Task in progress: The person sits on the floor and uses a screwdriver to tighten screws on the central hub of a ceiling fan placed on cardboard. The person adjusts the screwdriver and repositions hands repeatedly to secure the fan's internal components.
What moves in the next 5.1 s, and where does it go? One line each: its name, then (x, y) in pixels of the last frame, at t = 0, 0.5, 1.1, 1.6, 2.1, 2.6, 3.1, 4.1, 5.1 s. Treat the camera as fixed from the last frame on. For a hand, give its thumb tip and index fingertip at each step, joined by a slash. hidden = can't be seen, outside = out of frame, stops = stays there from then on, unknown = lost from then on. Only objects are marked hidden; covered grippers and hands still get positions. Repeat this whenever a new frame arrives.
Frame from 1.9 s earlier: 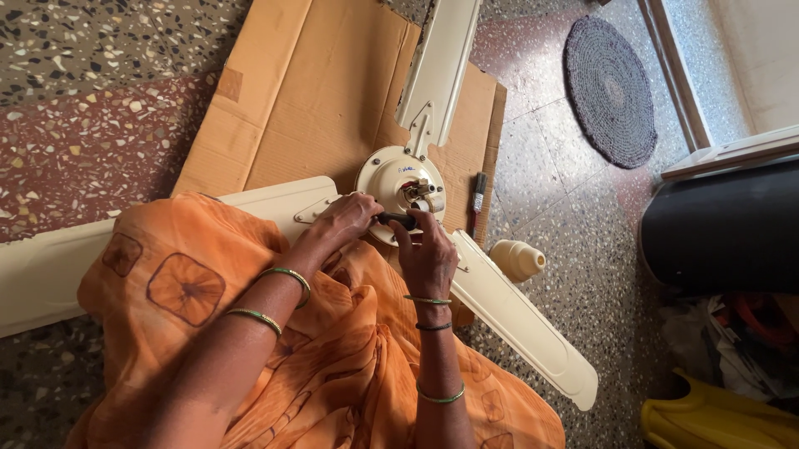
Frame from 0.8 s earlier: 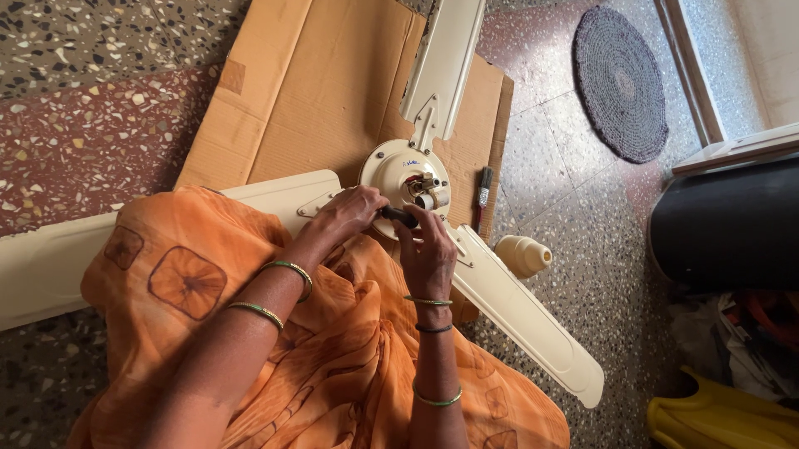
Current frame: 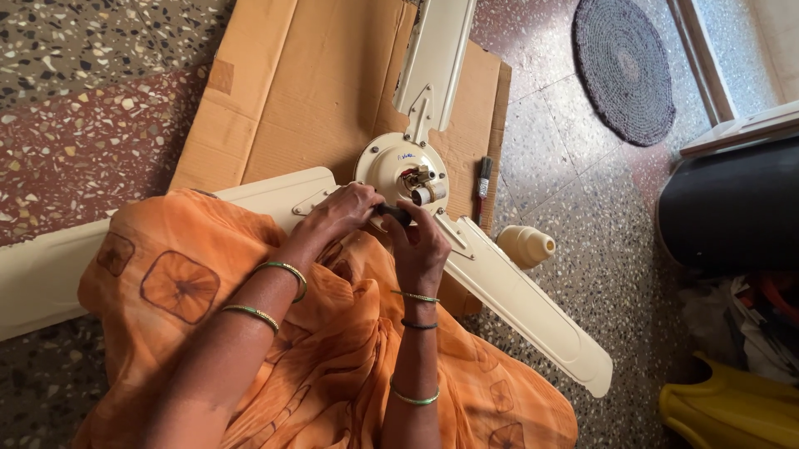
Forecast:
right hand: (387, 217)/(402, 197) (388, 222)/(405, 210) (392, 227)/(402, 205) (392, 226)/(403, 209) (392, 227)/(404, 207) (391, 232)/(412, 207) (394, 233)/(412, 204) (393, 231)/(406, 214) (395, 237)/(418, 210)

